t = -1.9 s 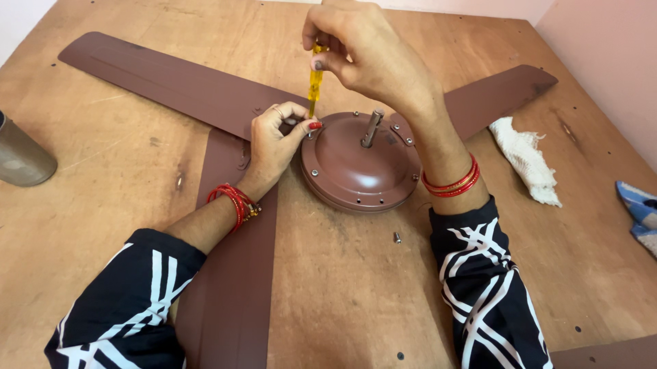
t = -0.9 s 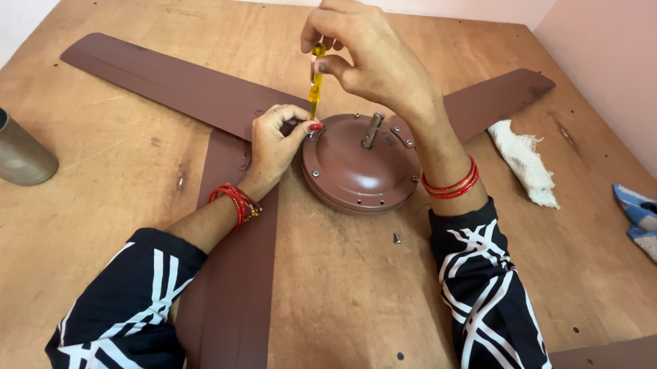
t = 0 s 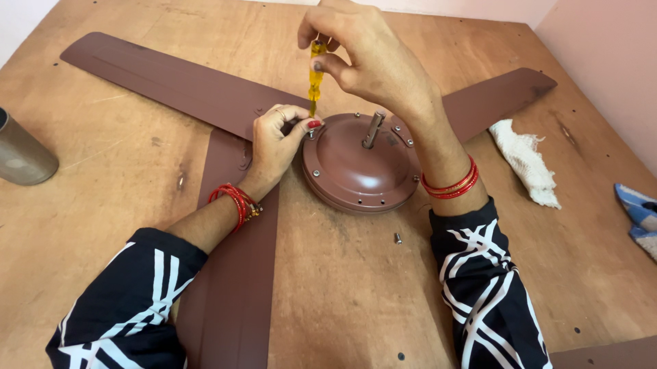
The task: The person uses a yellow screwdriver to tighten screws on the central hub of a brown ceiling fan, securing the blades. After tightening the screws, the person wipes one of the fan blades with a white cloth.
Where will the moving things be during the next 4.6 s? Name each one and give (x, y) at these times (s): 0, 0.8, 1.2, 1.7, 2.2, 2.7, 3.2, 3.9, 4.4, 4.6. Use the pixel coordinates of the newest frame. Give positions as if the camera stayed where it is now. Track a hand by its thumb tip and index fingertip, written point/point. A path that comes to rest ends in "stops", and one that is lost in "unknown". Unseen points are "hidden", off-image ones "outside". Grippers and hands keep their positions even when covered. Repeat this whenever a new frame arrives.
yellow screwdriver: (315, 80) (313, 80) (315, 83) (327, 75) (350, 61) (351, 61) (350, 62) (359, 61) (361, 61) (369, 68)
brown fan blade: (186, 87) (186, 87) (186, 87) (186, 87) (186, 87) (186, 87) (186, 87) (206, 83) (203, 80) (201, 80)
left hand: (315, 121)/(313, 117) (314, 122)/(312, 118) (316, 123)/(313, 118) (314, 126)/(316, 115) (328, 134)/(331, 128) (385, 226)/(397, 225) (382, 250)/(402, 243) (273, 139)/(297, 111) (274, 139)/(288, 122) (293, 137)/(301, 122)
right hand: (314, 59)/(313, 46) (323, 60)/(307, 45) (308, 66)/(311, 52) (327, 52)/(330, 35) (363, 36)/(366, 25) (364, 37)/(363, 24) (359, 39)/(362, 27) (366, 38)/(371, 26) (365, 36)/(372, 21) (373, 39)/(378, 27)

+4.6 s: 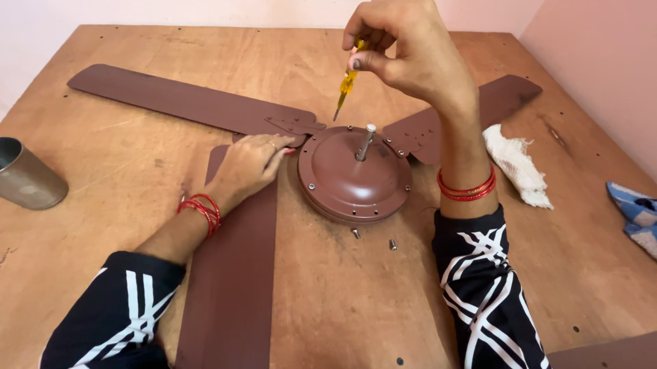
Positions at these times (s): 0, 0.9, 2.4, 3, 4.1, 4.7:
yellow screwdriver: (348, 82) (416, 83) (404, 95) (406, 101) stops
left hand: (285, 151)/(292, 137) (347, 230)/(370, 180) (348, 233)/(369, 180) (347, 110)/(358, 103) (380, 134)/(393, 131) (383, 119)/(406, 113)
right hand: (350, 55)/(353, 44) (425, 60)/(427, 49) (415, 80)/(410, 71) (413, 86)/(406, 77) (418, 89)/(406, 82) (423, 79)/(402, 81)

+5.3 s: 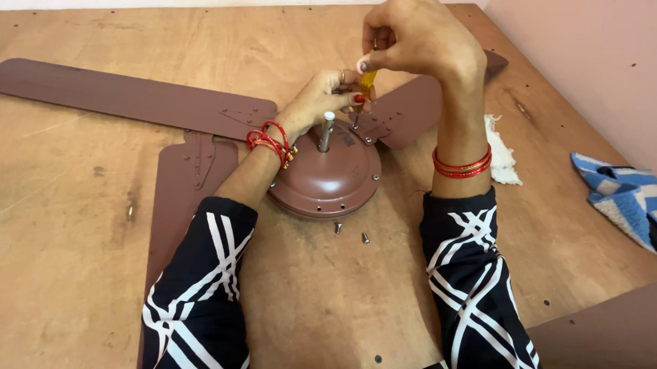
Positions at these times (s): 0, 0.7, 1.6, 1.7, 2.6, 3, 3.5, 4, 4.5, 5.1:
right hand: (368, 66)/(376, 51) (376, 61)/(369, 50) (371, 64)/(368, 51) (370, 62)/(367, 45) (373, 52)/(377, 38) (381, 50)/(373, 46) (375, 55)/(373, 45) (371, 54)/(373, 43) (378, 59)/(372, 43) (381, 68)/(376, 53)

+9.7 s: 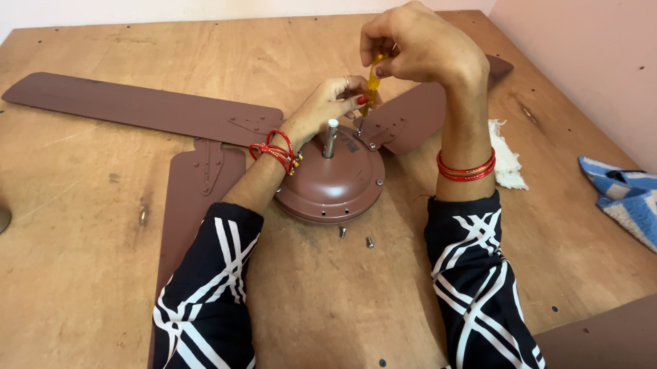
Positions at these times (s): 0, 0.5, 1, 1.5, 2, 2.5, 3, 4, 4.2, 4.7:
left hand: (368, 98)/(375, 100) (367, 99)/(375, 95) (372, 103)/(373, 92) (369, 101)/(372, 97) (368, 97)/(376, 96) (370, 96)/(376, 97) (372, 100)/(375, 90) (371, 96)/(375, 93) (373, 103)/(376, 96) (357, 127)/(365, 117)

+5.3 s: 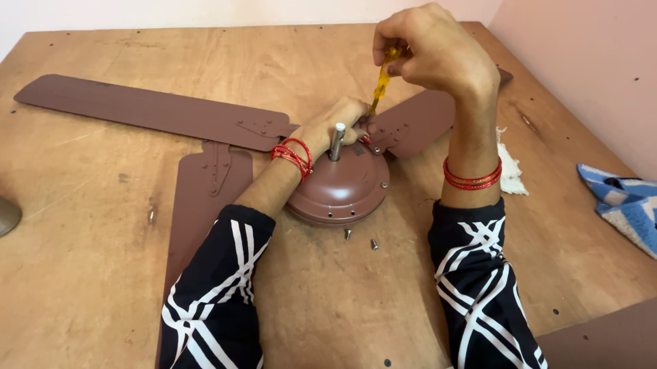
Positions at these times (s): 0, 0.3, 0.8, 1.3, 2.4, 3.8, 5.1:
yellow screwdriver: (382, 84) (386, 81) (385, 67) (394, 63) (399, 72) (394, 108) (387, 125)
left hand: (356, 130)/(365, 130) (360, 131)/(362, 131) (356, 124)/(359, 108) (326, 123)/(339, 130) (319, 148)/(340, 146) (386, 139)/(391, 140) (381, 140)/(387, 139)
right hand: (394, 66)/(386, 57) (397, 59)/(390, 50) (398, 53)/(396, 36) (415, 44)/(408, 21) (407, 55)/(407, 35) (404, 88)/(401, 78) (391, 102)/(403, 98)

